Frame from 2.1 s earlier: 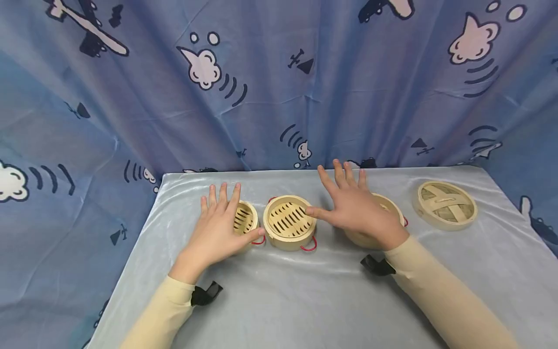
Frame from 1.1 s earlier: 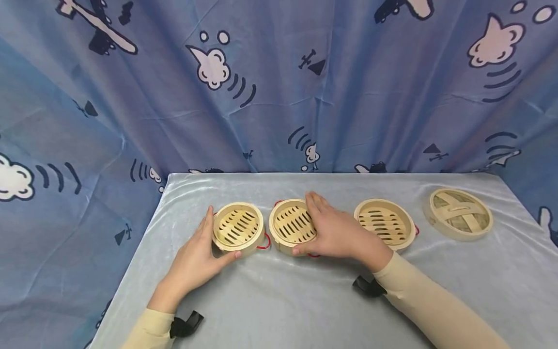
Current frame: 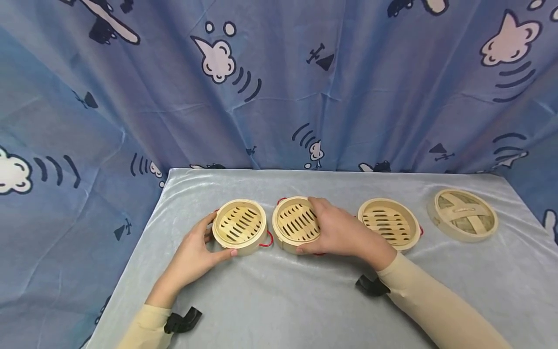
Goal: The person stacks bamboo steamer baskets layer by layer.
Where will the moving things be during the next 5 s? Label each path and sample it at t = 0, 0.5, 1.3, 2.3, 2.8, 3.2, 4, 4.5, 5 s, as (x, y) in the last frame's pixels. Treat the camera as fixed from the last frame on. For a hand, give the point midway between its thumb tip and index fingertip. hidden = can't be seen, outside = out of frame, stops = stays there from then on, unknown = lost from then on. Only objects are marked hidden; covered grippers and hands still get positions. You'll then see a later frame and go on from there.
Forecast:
round bamboo steamer basket with red handles: (296, 224) (298, 215) (274, 213) (250, 214) (240, 214) stops
right hand: (311, 221) (312, 213) (289, 209) (266, 209) (256, 209) (252, 209) (250, 210) (252, 210) (286, 211)

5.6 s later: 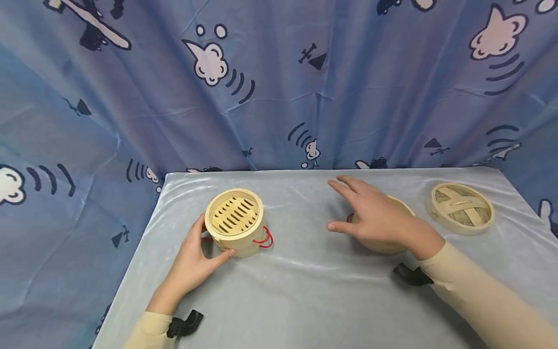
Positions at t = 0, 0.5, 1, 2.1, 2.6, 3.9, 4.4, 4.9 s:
round bamboo steamer basket with red handles: (387, 222) (387, 222) (382, 223) (374, 218) (351, 210) (294, 203) (269, 204) (258, 206)
right hand: (337, 201) (374, 207) (389, 215) (384, 208) (361, 200) (305, 194) (280, 195) (266, 196)

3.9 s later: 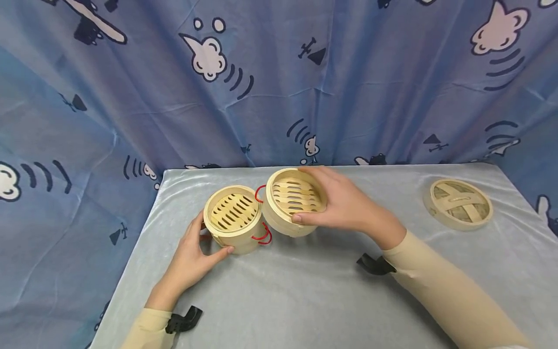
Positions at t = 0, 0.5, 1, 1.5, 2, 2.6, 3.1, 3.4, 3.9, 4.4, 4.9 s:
round bamboo steamer basket with red handles: (294, 201) (269, 201) (258, 203) (244, 203) (234, 201) (228, 199) stops
right hand: (304, 192) (280, 192) (265, 193) (254, 193) (244, 193) (237, 192) (236, 194) (238, 193) (240, 192) (249, 183) (281, 175)

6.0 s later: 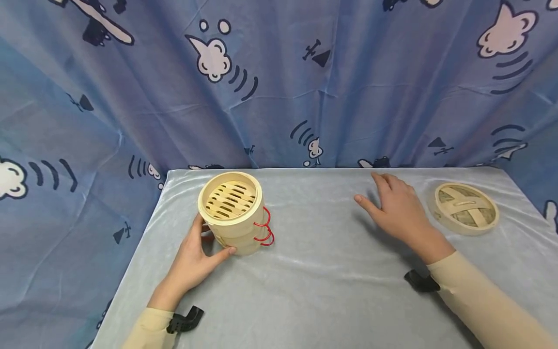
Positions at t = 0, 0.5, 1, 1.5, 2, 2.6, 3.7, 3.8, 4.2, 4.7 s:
woven bamboo steamer lid: (466, 207) (466, 207) (466, 207) (464, 206) (464, 205) (464, 205) (427, 197) (422, 195) (405, 194) (377, 198)
right hand: (373, 184) (418, 181) (450, 196) (461, 202) (461, 202) (463, 201) (427, 196) (422, 196) (405, 195) (378, 198)

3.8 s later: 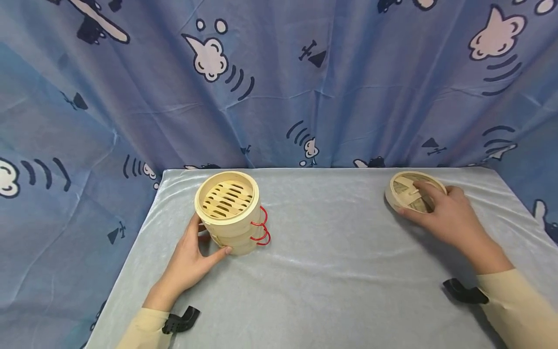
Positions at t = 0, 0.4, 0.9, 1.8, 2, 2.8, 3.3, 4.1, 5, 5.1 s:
woven bamboo steamer lid: (416, 194) (399, 193) (372, 195) (336, 184) (327, 182) (292, 175) (270, 179) (240, 184) (223, 189) (221, 189)
right hand: (416, 195) (399, 195) (373, 198) (338, 188) (329, 187) (297, 183) (275, 188) (245, 193) (228, 197) (226, 198)

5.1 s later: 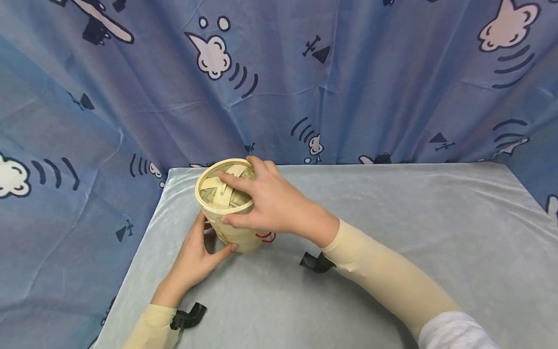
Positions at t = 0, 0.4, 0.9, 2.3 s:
left hand: (234, 223) (235, 223) (211, 200) unknown
right hand: (231, 197) (236, 195) (267, 186) (366, 186)

